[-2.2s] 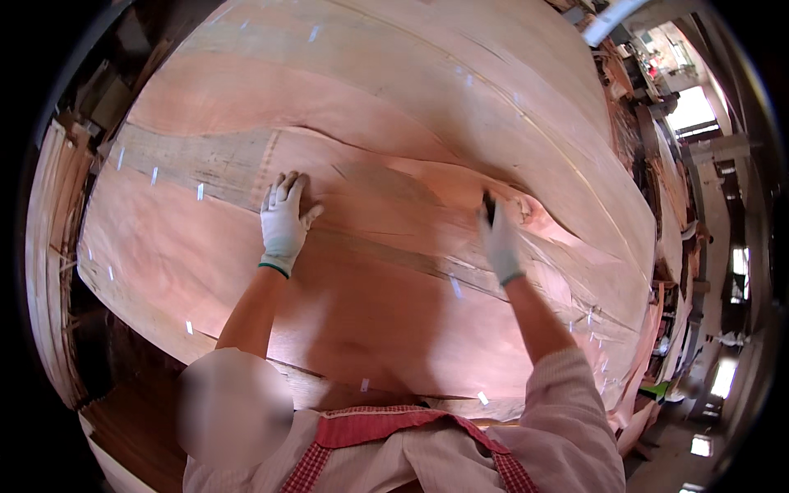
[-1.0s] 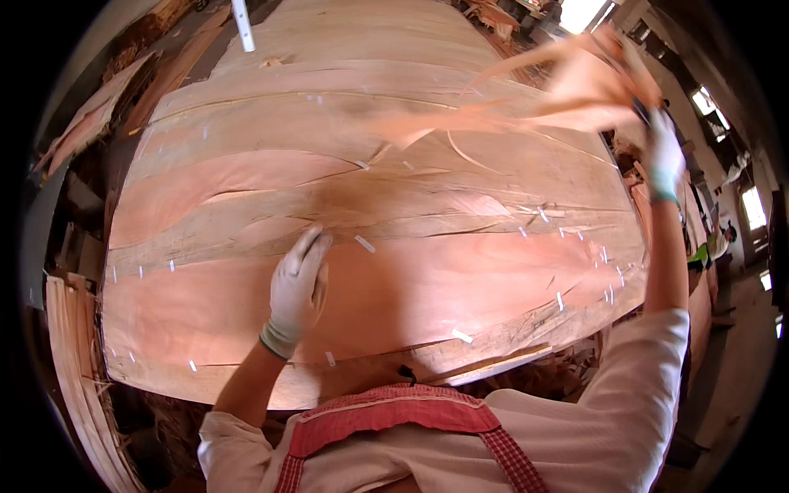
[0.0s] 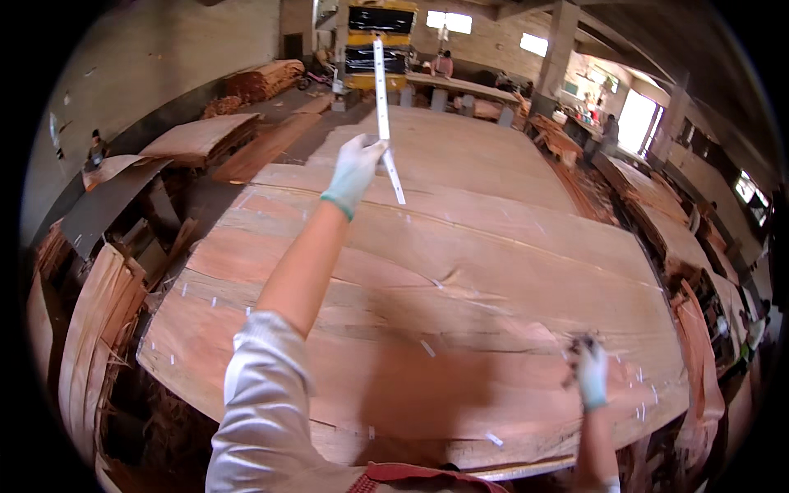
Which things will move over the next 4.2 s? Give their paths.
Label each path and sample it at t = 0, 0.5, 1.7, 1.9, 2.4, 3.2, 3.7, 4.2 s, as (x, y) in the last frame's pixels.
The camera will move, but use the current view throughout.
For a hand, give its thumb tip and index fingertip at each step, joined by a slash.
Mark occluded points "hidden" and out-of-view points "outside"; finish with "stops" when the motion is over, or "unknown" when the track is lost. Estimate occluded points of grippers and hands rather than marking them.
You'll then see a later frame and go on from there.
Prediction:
black utility knife: (577, 350) (405, 265) (654, 408) (558, 377) (500, 372) (552, 364) (554, 375) (545, 381)
white perforated tape strip: (383, 123) (386, 232) (668, 406) (557, 340) (492, 352) (539, 346) (549, 358) (537, 365)
left hand: (382, 145)/(382, 148) (373, 324)/(374, 317) unknown
right hand: (581, 348)/(578, 341) (394, 262)/(394, 265) (706, 335)/(678, 321) (559, 350)/(550, 353) (495, 355)/(492, 361) (544, 347)/(543, 351) (552, 358)/(549, 361) (541, 364)/(539, 369)

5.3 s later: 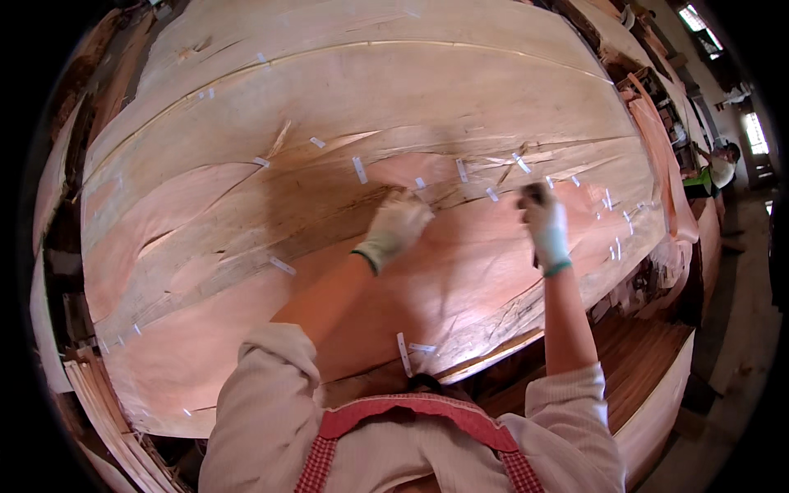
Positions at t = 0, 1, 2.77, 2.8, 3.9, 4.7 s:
black utility knife: (535, 216) (223, 364) (296, 207) (296, 203) (325, 299) outside
white perforated tape strip: (517, 216) (198, 361) (290, 232) (292, 231) (312, 212) outside
left hand: (420, 221)/(417, 203) (166, 344)/(166, 341) (254, 177)/(249, 153) (256, 177)/(252, 153) (285, 387)/(292, 378) (291, 456)/(290, 444)
right hand: (523, 198)/(522, 194) (221, 368)/(223, 364) (279, 181)/(284, 187) (277, 175)/(283, 183) (316, 237)/(321, 231) outside

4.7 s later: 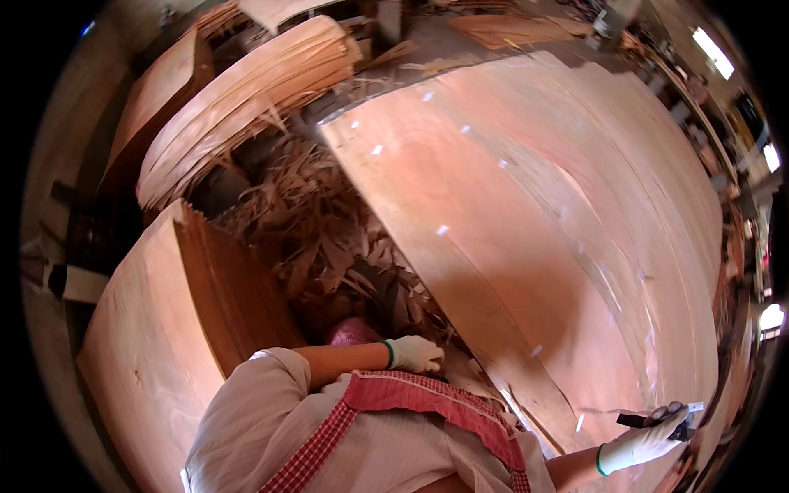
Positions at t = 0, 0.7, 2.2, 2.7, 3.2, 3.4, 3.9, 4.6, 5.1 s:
black utility knife: (653, 425) (344, 51) (398, 24) (441, 74) (469, 93) (478, 91) (420, 67) (415, 67) (397, 64)
white perforated tape strip: (623, 413) (322, 77) (402, 16) (458, 69) (474, 86) (478, 88) (435, 73) (430, 72) (416, 71)
left hand: (437, 368)/(439, 361) (270, 194)/(275, 193) (407, 10)/(408, 11) (472, 66)/(474, 66) (491, 85)/(503, 82) (489, 84)/(500, 82) (439, 90)/(450, 96) (426, 90)/(430, 91) (435, 101)/(443, 110)
right hand: (687, 407)/(681, 402) (356, 21)/(354, 28) (397, 19)/(398, 23) (442, 67)/(439, 75) (469, 90)/(467, 94) (474, 85)/(470, 89) (424, 65)/(420, 69) (420, 66)/(416, 68) (405, 65)/(403, 67)

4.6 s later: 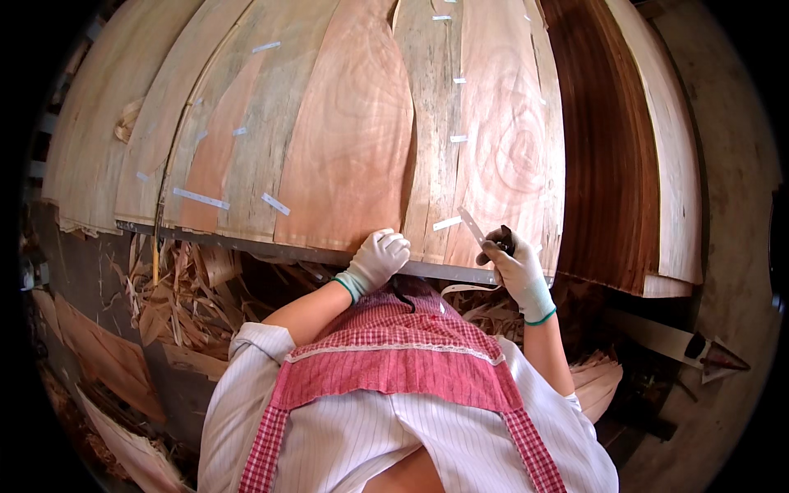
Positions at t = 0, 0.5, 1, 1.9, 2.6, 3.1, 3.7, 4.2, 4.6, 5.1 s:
black utility knife: (504, 242) (539, 251) (442, 247) (433, 233) (491, 219) (386, 84) (341, 90) (449, 44) (424, 23) (427, 27)
white perforated tape strip: (473, 228) (510, 230) (437, 278) (412, 242) (473, 213) (364, 94) (329, 97) (427, 39) (393, 13) (407, 46)
left hand: (406, 261)/(406, 253) (437, 218)/(437, 198) (359, 228)/(354, 207) (401, 263)/(391, 227) (389, 222)/(382, 198) (325, 135)/(297, 113) (315, 105)/(311, 86) (392, 28)/(378, 19) (393, 20)/(384, 8) (389, 19)/(384, 12)
right hand: (489, 243)/(489, 248) (525, 247)/(521, 250) (433, 253)/(432, 251) (420, 243)/(422, 242) (478, 224)/(475, 216) (372, 91)/(378, 98) (330, 99)/(341, 102) (436, 46)/(437, 49) (404, 15)/(404, 18) (412, 18)/(413, 20)

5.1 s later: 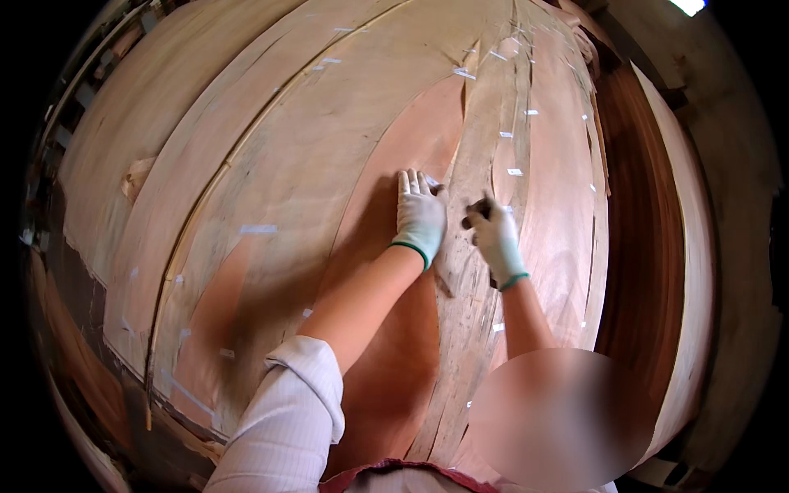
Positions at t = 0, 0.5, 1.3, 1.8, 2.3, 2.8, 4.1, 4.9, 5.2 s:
black utility knife: (486, 228) (400, 117) (384, 193) (448, 286) (449, 358) (504, 467) (212, 413) (350, 437) (372, 446)
white perforated tape strip: (454, 253) (416, 172) (374, 216) (436, 306) (436, 369) hidden hidden hidden hidden
large taped veneer sheet: (407, 179) (407, 179) (407, 179) (407, 179) (407, 179) (407, 179) (403, 164) (439, 229) (450, 214)
long thin bamboo stick: (247, 133) (247, 133) (247, 133) (247, 133) (247, 133) (247, 133) (221, 461) (207, 434) (202, 415)
left hand: (439, 198)/(436, 181) (387, 149)/(390, 119) (357, 224)/(360, 195) (422, 322)/(428, 288) (423, 372)/(439, 347) (198, 320)/(175, 296) (169, 404)/(164, 393) (213, 447)/(221, 452) (206, 434)/(208, 438)
right hand: (470, 209)/(470, 208) (397, 129)/(406, 131) (376, 212)/(386, 214) (439, 298)/(447, 299) (437, 362)/(442, 364) (491, 453)/(491, 452) (175, 371)/(185, 368) (339, 427)/(338, 427) (348, 439)/(361, 436)

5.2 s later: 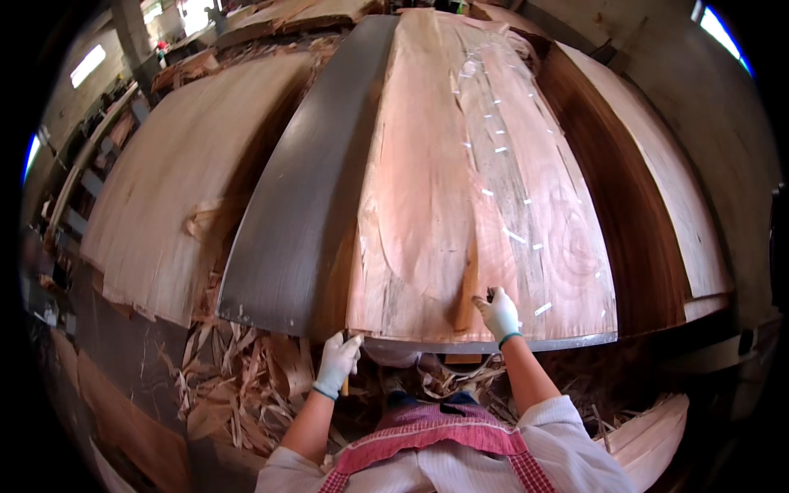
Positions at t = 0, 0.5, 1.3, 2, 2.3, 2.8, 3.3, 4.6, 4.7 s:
black utility knife: (491, 297) (491, 302) (701, 278) (735, 291) (736, 282) (735, 270) (733, 272) hidden hidden
large taped veneer sheet: (469, 179) (522, 195) (616, 200) (678, 203) (681, 203) (686, 215) (687, 217) (675, 230) (675, 230)
long thin bamboo stick: (349, 333) (496, 200) (691, 290) (735, 303) (733, 295) (732, 293) hidden hidden hidden
left hand: (361, 337)/(361, 344) (500, 357)/(490, 352) (639, 351)/(630, 342) (652, 282)/(645, 276) (673, 252)/(670, 247) (692, 272)/(688, 266) (689, 286)/(684, 282) (689, 291)/(687, 293) (688, 292)/(686, 294)
right hand: (473, 297)/(480, 298) (486, 294)/(491, 300) (707, 258)/(701, 255) (740, 268)/(737, 267) (738, 262)/(735, 265) (732, 268)/(733, 272) (732, 271)/(732, 271) (723, 276)/(724, 274) (723, 276)/(723, 274)

